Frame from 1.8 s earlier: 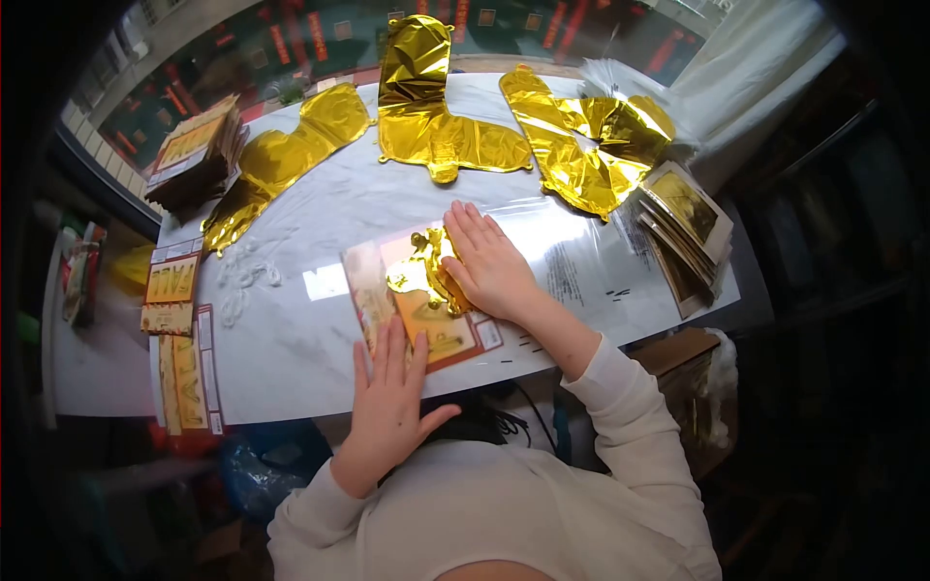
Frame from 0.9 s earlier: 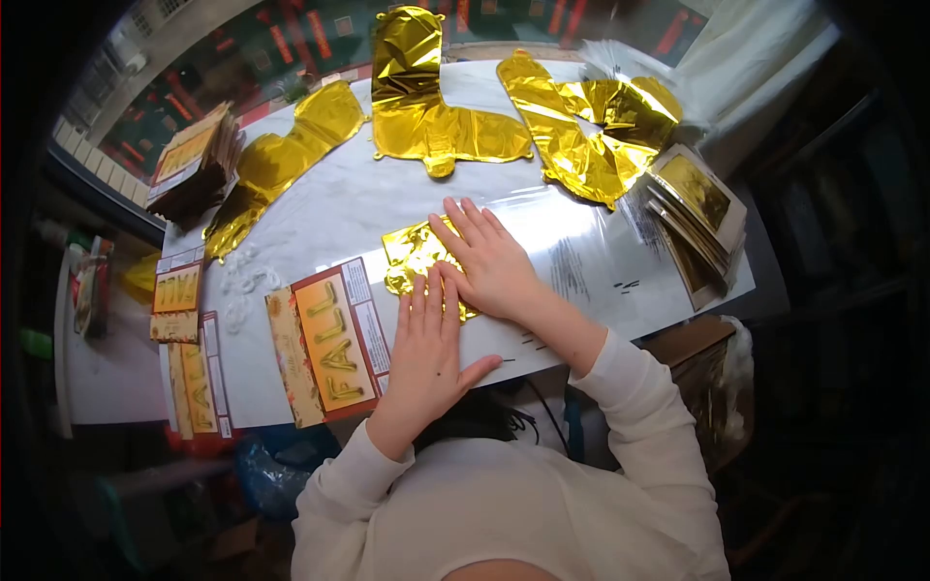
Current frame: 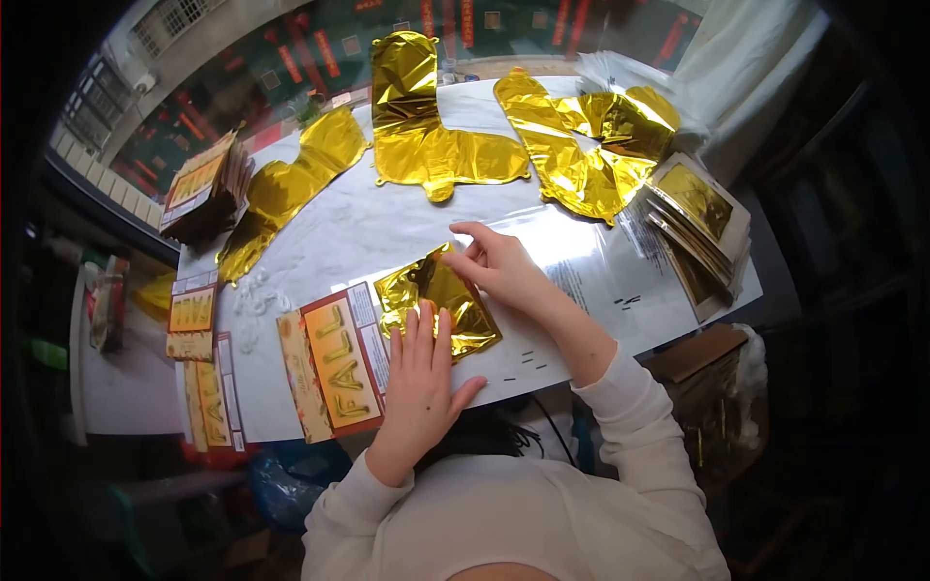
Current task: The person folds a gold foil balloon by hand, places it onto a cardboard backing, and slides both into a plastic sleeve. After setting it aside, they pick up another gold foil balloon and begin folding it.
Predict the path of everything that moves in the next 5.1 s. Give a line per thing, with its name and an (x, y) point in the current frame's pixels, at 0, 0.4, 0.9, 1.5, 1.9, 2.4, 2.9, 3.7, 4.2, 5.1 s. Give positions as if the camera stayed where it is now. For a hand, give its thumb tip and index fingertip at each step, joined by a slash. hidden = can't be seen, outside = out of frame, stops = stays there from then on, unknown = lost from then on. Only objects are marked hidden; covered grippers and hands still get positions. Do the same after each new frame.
folded gold foil balloon: (437, 302) (439, 301) (422, 311) (424, 304) (421, 301) (419, 299) (469, 235) (494, 215) (502, 209) (493, 216)
cardboard backing with FALL print: (340, 362) (340, 362) (340, 362) (340, 362) (340, 362) (340, 362) (340, 363) (369, 321) (439, 269) (435, 329)
left hand: (478, 379)/(441, 313) (465, 360)/(446, 297) (367, 302)/(396, 283) (362, 293)/(378, 276) (353, 278)/(371, 260) (341, 282)/(367, 276) (377, 447)/(365, 378) (374, 413)/(370, 377) (431, 366)/(418, 314) (253, 353)/(239, 336)
right hand: (451, 263)/(451, 230) (452, 258)/(438, 236) (454, 260)/(439, 256) (440, 258)/(434, 257) (439, 260)/(433, 253) (441, 264)/(427, 256) (501, 209)/(495, 210) (532, 198)/(525, 196) (538, 195)/(531, 194) (528, 199)/(520, 200)

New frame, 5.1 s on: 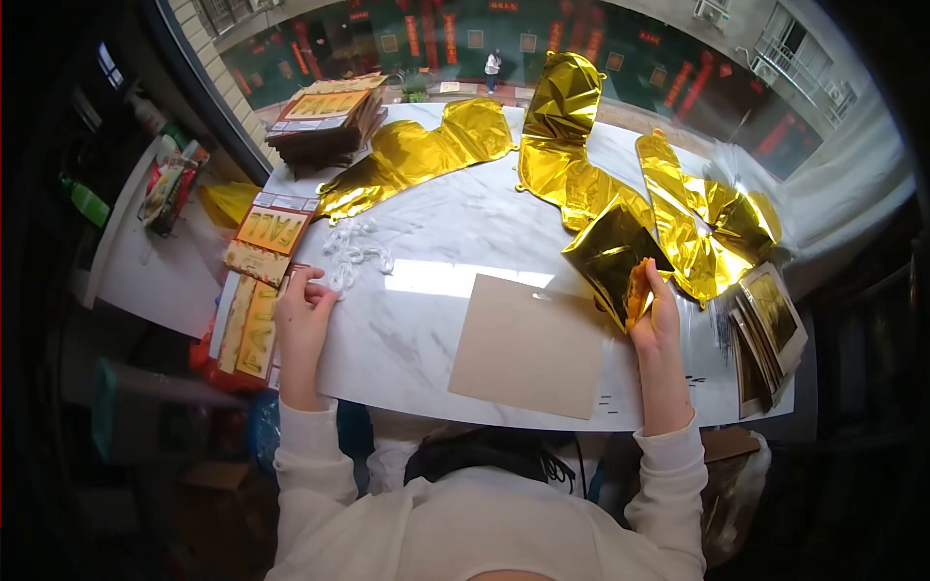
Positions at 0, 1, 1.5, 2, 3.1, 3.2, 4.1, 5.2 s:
folded gold foil balloon: (615, 263) (612, 261) (607, 264) (621, 276) (538, 351) (536, 350) (543, 352) (543, 355)
small white ribbon bundle: (339, 280) (373, 236) (546, 354) (563, 349) hidden hidden hidden hidden
left hand: (331, 297)/(321, 275) (369, 247)/(379, 233) (511, 372)/(539, 365) (535, 372)/(551, 364) (530, 374)/(527, 315) stops
right hand: (650, 261)/(642, 258) (648, 260)/(642, 257) (645, 258)/(638, 257) (664, 275)/(656, 272) (586, 335)/(605, 311) (585, 337)/(599, 313) (607, 311)/(606, 300) (570, 309)/(578, 309)

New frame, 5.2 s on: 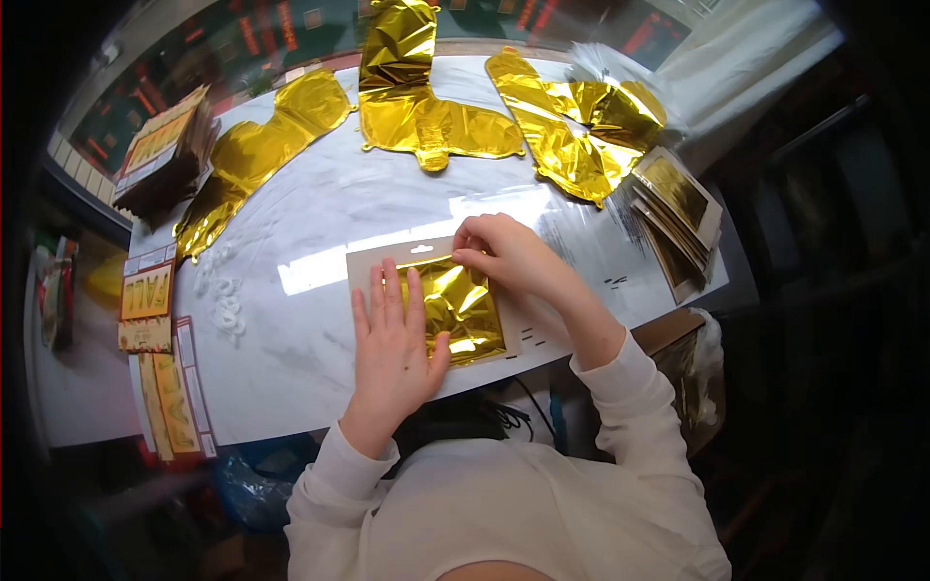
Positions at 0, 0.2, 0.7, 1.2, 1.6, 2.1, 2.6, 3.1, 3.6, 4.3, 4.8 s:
folded gold foil balloon: (443, 312) (445, 313) (444, 312) (443, 312) (441, 313) (424, 324) (387, 374) (409, 427) (438, 436) (441, 434) (444, 431)
cardboard backing with FALL print: (432, 306) (432, 306) (432, 306) (432, 306) (429, 303) (423, 313) (382, 363) (416, 410) (446, 422) stops
clear plastic sleeve: (549, 235) (549, 235) (549, 235) (549, 235) (549, 235) (549, 235) (512, 263) (456, 272) (455, 279) (459, 275) (461, 272)
right hand: (455, 255)/(464, 251) (456, 259)/(468, 252) (461, 265)/(463, 254) (473, 255)/(487, 241) (444, 320)/(454, 253) (437, 332)/(440, 264) (448, 362)/(455, 298) (462, 324)/(443, 297) (457, 333)/(442, 307) stops

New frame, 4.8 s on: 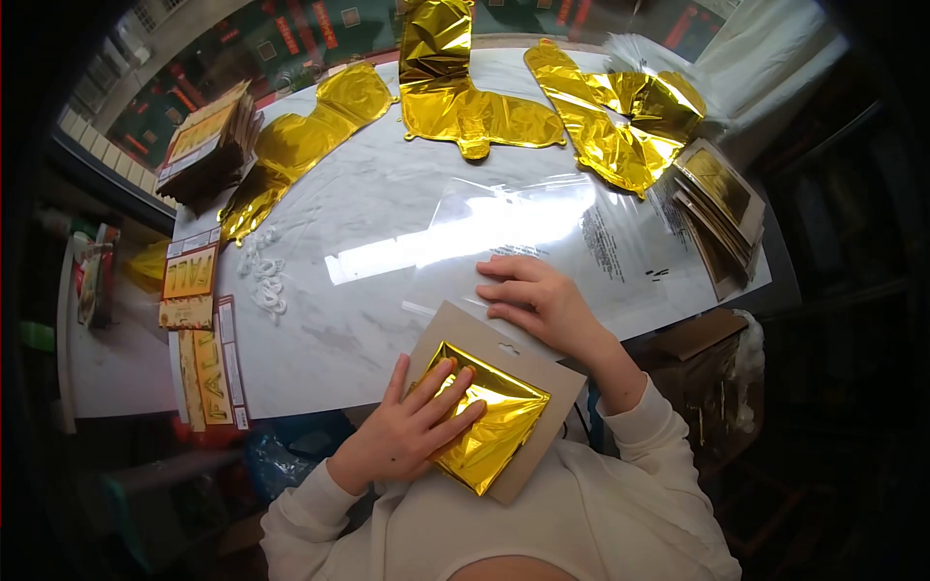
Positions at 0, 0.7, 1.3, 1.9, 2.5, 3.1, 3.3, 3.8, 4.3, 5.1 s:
folded gold foil balloon: (477, 415) (481, 411) (482, 404) (468, 394) (465, 389) (466, 388) (465, 387) (466, 387) (466, 385) (473, 379)
cardboard backing with FALL print: (484, 402) (486, 398) (491, 388) (477, 379) (473, 377) (473, 374) (473, 373) (472, 371) (470, 371) (478, 367)
clear plastic sleeve: (498, 254) (501, 249) (513, 250) (508, 248) (501, 250) (499, 247) (496, 248) (505, 258) (502, 262) (497, 274)
left hand: (455, 439)/(479, 404) (462, 437)/(485, 397) (462, 427)/(484, 388) (456, 419)/(470, 378) (458, 413)/(470, 372) (460, 412)/(471, 369) (460, 411)/(471, 368) (460, 412)/(470, 368) (458, 414)/(473, 369) (460, 411)/(483, 371)
right hand: (493, 312)/(482, 290) (500, 304)/(494, 290) (518, 309)/(500, 296) (524, 326)/(516, 295) (532, 323)/(510, 312) (552, 319)/(547, 308) (562, 318)/(557, 308) (555, 352)/(549, 339) (514, 328)/(505, 315) (517, 347)/(511, 336)

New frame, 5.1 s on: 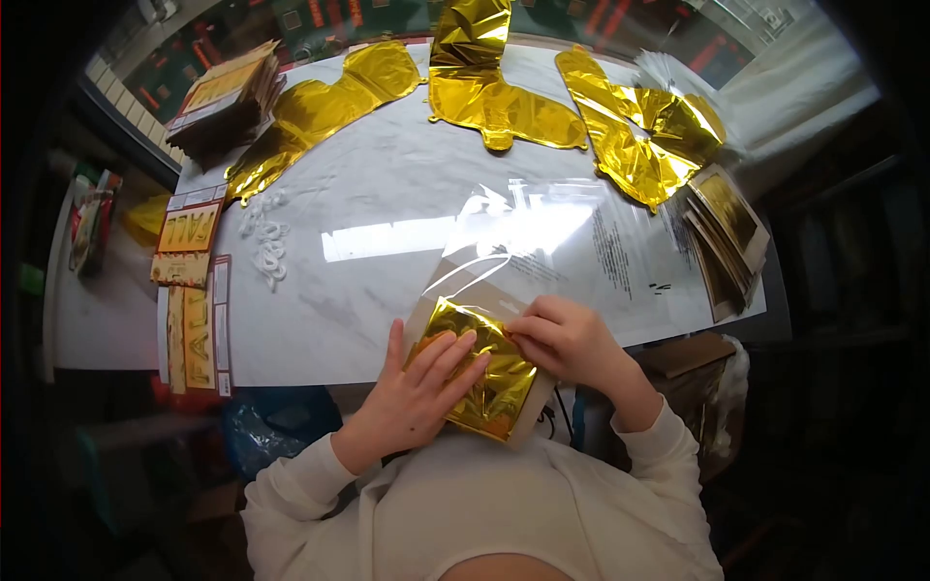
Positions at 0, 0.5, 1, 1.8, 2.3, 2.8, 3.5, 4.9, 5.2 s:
folded gold foil balloon: (471, 369) (472, 367) (484, 340) (483, 296) (478, 292) (481, 275) stops
cardboard backing with FALL print: (477, 357) (479, 352) (489, 329) (485, 285) (481, 282) (482, 277) stops
clear plastic sleeve: (509, 266) (509, 274) (511, 270) (487, 280) stops
left hand: (453, 400)/(482, 361) (450, 427)/(473, 422) (465, 405)/(489, 395) (469, 375)/(476, 363) (445, 385)/(452, 361) (437, 385)/(452, 360) (448, 381)/(459, 351) stops
right hand: (519, 341)/(515, 329) (495, 319)/(478, 273) (480, 337)/(460, 275) (470, 355)/(433, 300) (453, 349)/(437, 326) (452, 334)/(447, 312) (497, 206)/(510, 213) (520, 215)/(511, 211) (518, 213)/(512, 206)

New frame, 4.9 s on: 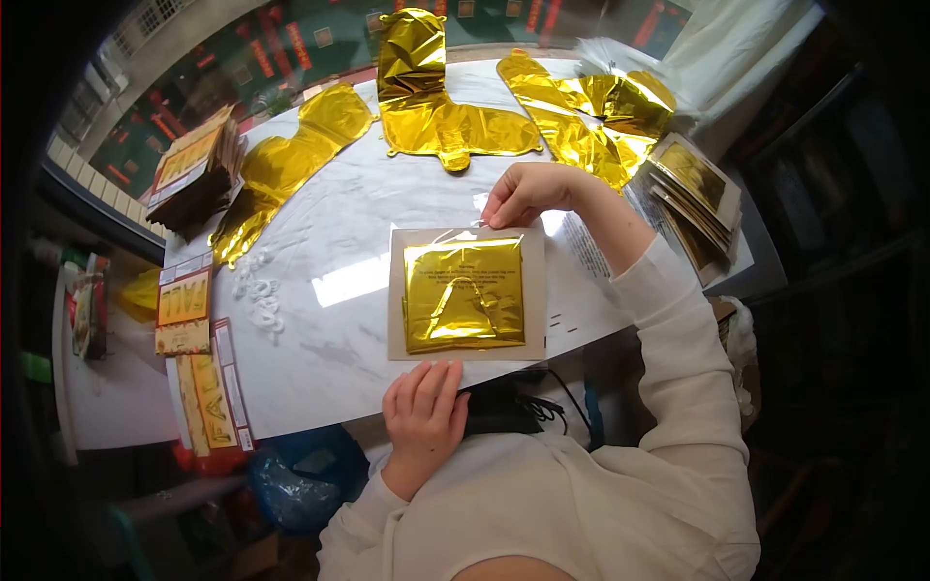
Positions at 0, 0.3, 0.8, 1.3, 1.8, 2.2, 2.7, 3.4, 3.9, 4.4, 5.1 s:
folded gold foil balloon: (464, 293) (462, 294) (458, 290) (447, 287) (437, 282) (424, 317) (413, 327) (404, 329) (406, 314) (414, 316) (422, 331)
cardboard backing with FALL print: (466, 292) (465, 291) (462, 290) (451, 284) (438, 278) (424, 309) (415, 317) (404, 320) (406, 308) (414, 310) (423, 328)
clear plastic sleeve: (466, 293) (465, 292) (462, 294) (453, 290) (440, 284) (424, 309) (414, 314) (404, 320) (407, 309) (416, 313) (425, 330)
left hand: (459, 397)/(457, 365) (459, 395)/(456, 363) (460, 394)/(461, 368) (454, 396)/(460, 369) (431, 369)/(436, 329) (431, 377)/(424, 338) (418, 351)/(378, 301) (435, 384)/(434, 344) (419, 365)/(422, 348) (429, 371)/(425, 348) (425, 364)/(426, 316)
right hand: (489, 228)/(480, 225) (487, 227)/(481, 221) (469, 352)/(476, 348) (469, 345)/(473, 339) (501, 343)/(494, 302) (424, 310)/(415, 254) (405, 322)/(396, 263) (310, 224)/(315, 221) (504, 378)/(503, 374) (501, 347)/(506, 342) (507, 361)/(499, 341)

